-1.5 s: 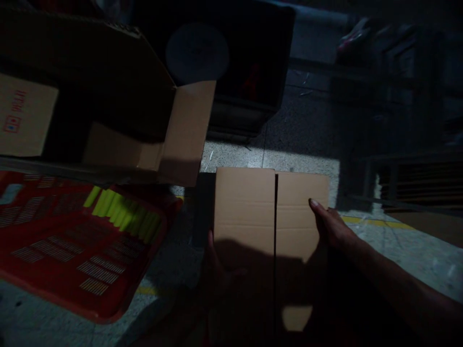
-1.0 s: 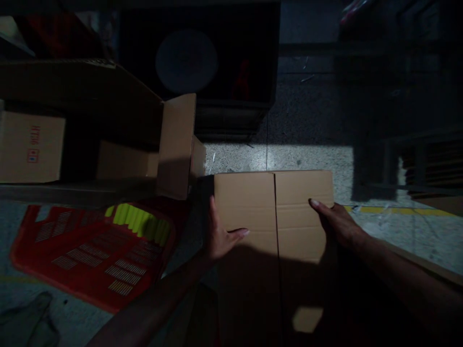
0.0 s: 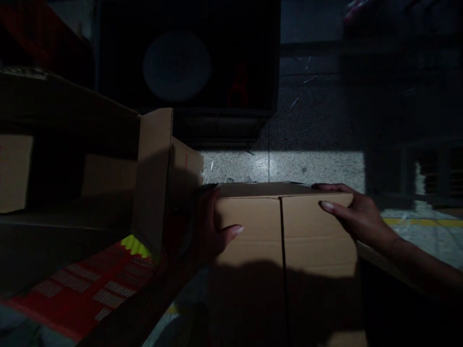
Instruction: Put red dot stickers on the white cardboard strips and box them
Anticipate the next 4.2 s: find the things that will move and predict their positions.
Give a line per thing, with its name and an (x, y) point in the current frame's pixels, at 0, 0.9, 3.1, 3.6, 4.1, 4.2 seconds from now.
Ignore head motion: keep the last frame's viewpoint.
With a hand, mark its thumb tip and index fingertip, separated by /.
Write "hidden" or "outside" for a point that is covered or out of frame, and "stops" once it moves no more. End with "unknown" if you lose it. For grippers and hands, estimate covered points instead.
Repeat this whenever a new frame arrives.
plain brown cardboard box: (284, 270) (288, 299) hidden hidden (260, 305) (267, 301)

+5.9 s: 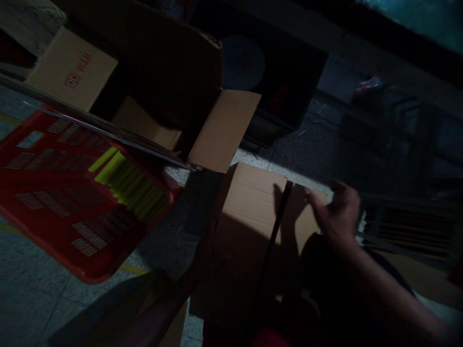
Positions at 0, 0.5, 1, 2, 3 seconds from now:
left hand: (219, 241)/(213, 229) (228, 234)/(219, 219) (239, 234)/(221, 198) (240, 231)/(222, 197) (241, 231)/(223, 198)

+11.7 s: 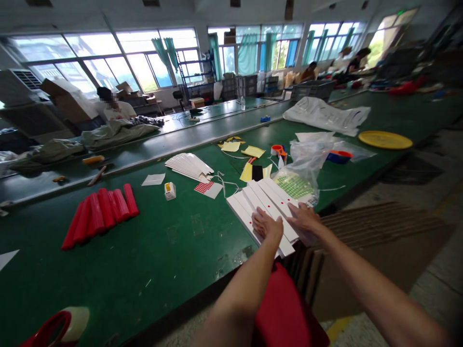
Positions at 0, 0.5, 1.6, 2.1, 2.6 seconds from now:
bunch of white cardboard strips: (287, 208) (289, 213) outside outside outside
right hand: (288, 216)/(289, 204) (288, 223)/(289, 204) outside unknown

